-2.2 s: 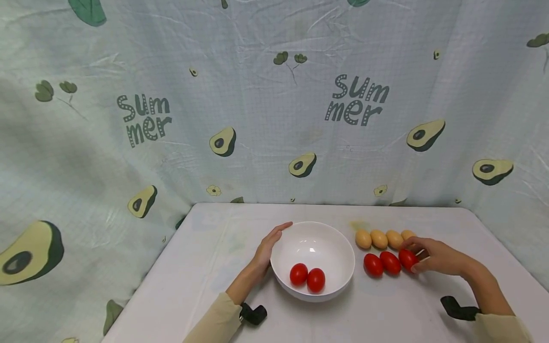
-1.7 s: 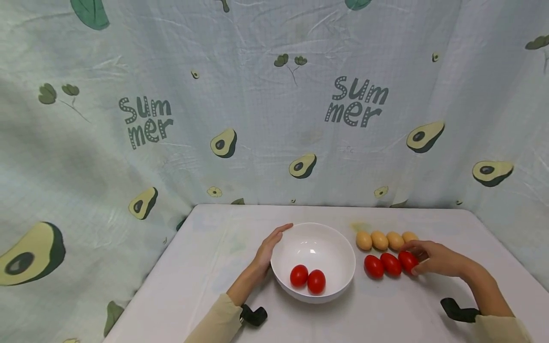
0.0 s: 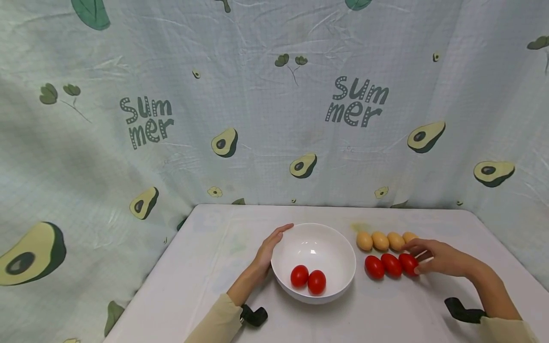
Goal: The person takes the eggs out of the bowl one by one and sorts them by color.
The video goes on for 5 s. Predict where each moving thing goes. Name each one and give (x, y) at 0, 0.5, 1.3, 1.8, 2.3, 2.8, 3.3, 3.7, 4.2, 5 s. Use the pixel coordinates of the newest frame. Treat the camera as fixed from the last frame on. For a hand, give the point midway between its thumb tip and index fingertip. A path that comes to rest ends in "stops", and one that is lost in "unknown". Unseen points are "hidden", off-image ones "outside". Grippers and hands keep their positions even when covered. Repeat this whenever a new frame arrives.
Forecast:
red egg: (299, 276) (299, 276) (299, 276) (299, 276) (299, 276) (299, 274) (299, 270) (302, 263) (313, 244) (370, 233)
right hand: (403, 260) (396, 248) (334, 233) (295, 247) (289, 271) (293, 275) (291, 274) (294, 269) (305, 248) (360, 237)

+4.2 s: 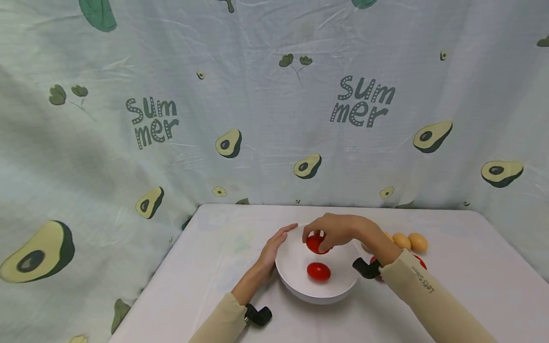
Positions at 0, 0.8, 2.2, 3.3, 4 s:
red egg: (317, 245) (375, 234) (439, 262) (434, 266) (433, 269)
right hand: (310, 248) (365, 238) (429, 258) (428, 263) (428, 254)

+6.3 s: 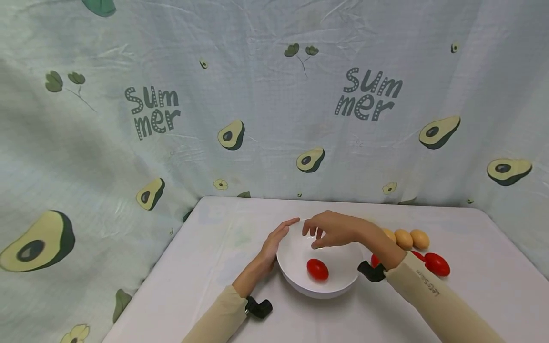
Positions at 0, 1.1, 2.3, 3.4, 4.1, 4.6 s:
red egg: (317, 270) (316, 270) (322, 239) (417, 238) (459, 256) (457, 262)
right hand: (304, 244) (308, 270) (316, 244) (407, 239) (450, 250) (448, 259)

